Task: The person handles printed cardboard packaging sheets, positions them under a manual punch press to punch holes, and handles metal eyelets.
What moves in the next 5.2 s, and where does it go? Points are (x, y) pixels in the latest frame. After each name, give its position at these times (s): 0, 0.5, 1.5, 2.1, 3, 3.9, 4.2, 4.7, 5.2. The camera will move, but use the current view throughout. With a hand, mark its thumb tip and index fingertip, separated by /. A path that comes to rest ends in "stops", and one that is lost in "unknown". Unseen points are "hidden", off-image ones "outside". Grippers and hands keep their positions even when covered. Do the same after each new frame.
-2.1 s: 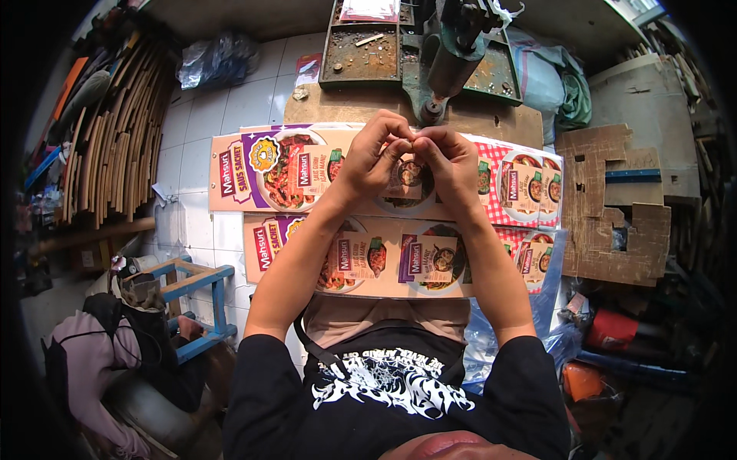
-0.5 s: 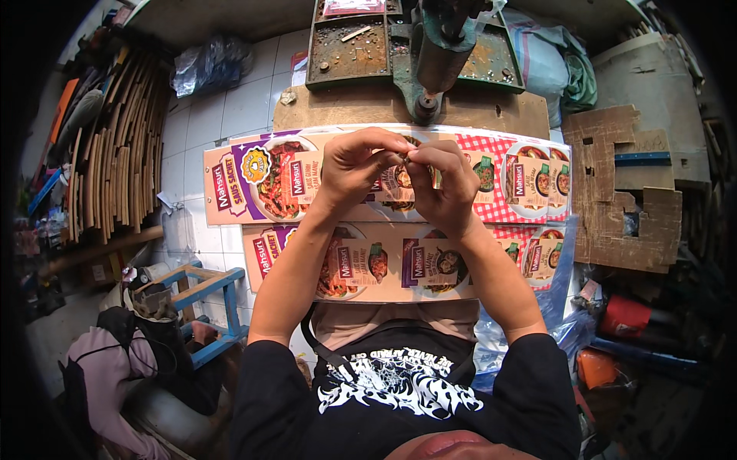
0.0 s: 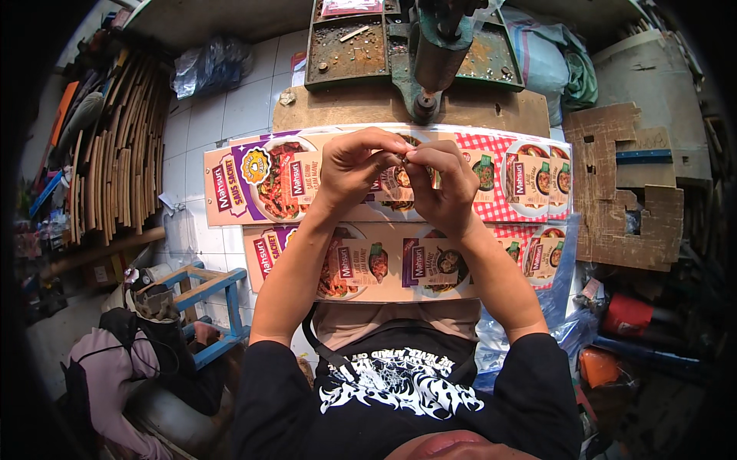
small metal eyelet: (404, 159) (404, 159) (404, 161) (404, 162) (406, 154) (404, 131) (412, 129) (418, 121) (421, 121)
left hand: (396, 161)/(400, 150) (397, 161)/(401, 150) (395, 160)/(401, 151) (395, 160)/(401, 152) (398, 156)/(404, 146) (398, 141)/(399, 133) (403, 140)/(410, 130) (438, 197)/(452, 176) (495, 409)/(454, 441)

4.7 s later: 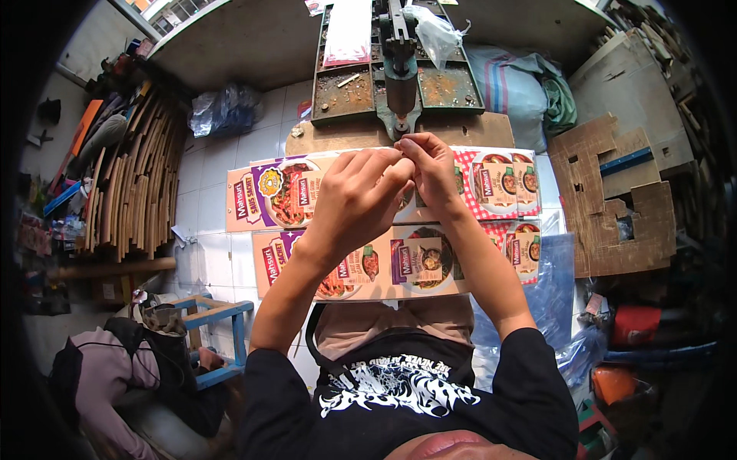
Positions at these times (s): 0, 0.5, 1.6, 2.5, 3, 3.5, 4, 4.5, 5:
small metal eyelet: (397, 144) (400, 143) (405, 139) (418, 120) (412, 121) (411, 121) hidden hidden hidden
left hand: (407, 185)/(410, 161) (452, 305)/(416, 331) (368, 111)/(361, 113) (378, 123)/(372, 125) (381, 126)/(374, 127) (380, 126)/(375, 127) (381, 127)/(375, 127) stops
right hand: (406, 143)/(403, 139) (406, 141)/(405, 137) (412, 143)/(412, 134) (423, 119)/(433, 106) (416, 127)/(430, 107) (415, 128)/(425, 107) (419, 124)/(427, 106) (422, 116)/(426, 105) (427, 111)/(428, 109)

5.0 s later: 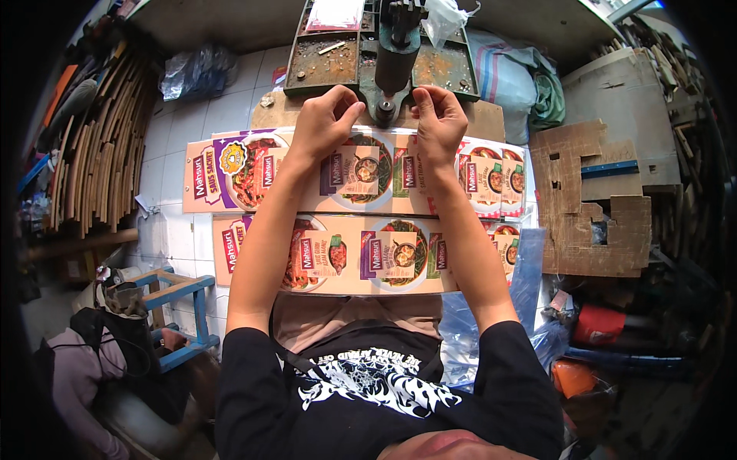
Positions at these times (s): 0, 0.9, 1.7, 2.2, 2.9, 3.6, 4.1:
printed Mahsuri cardboard sheet stack: (360, 254) (360, 254) (360, 254) (360, 254) (360, 254) (381, 245) (364, 242)
left hand: (362, 107)/(354, 106) (359, 100)/(354, 98) (357, 107)/(352, 106) (360, 108)/(355, 106) (360, 102)/(356, 100) (217, 256)/(199, 245) (223, 253)/(217, 238)
right hand: (417, 90)/(419, 89) (455, 74)/(457, 71) (279, 334)/(276, 311) outside (273, 429)/(253, 412) (527, 238)/(538, 231) (516, 235)/(512, 232)

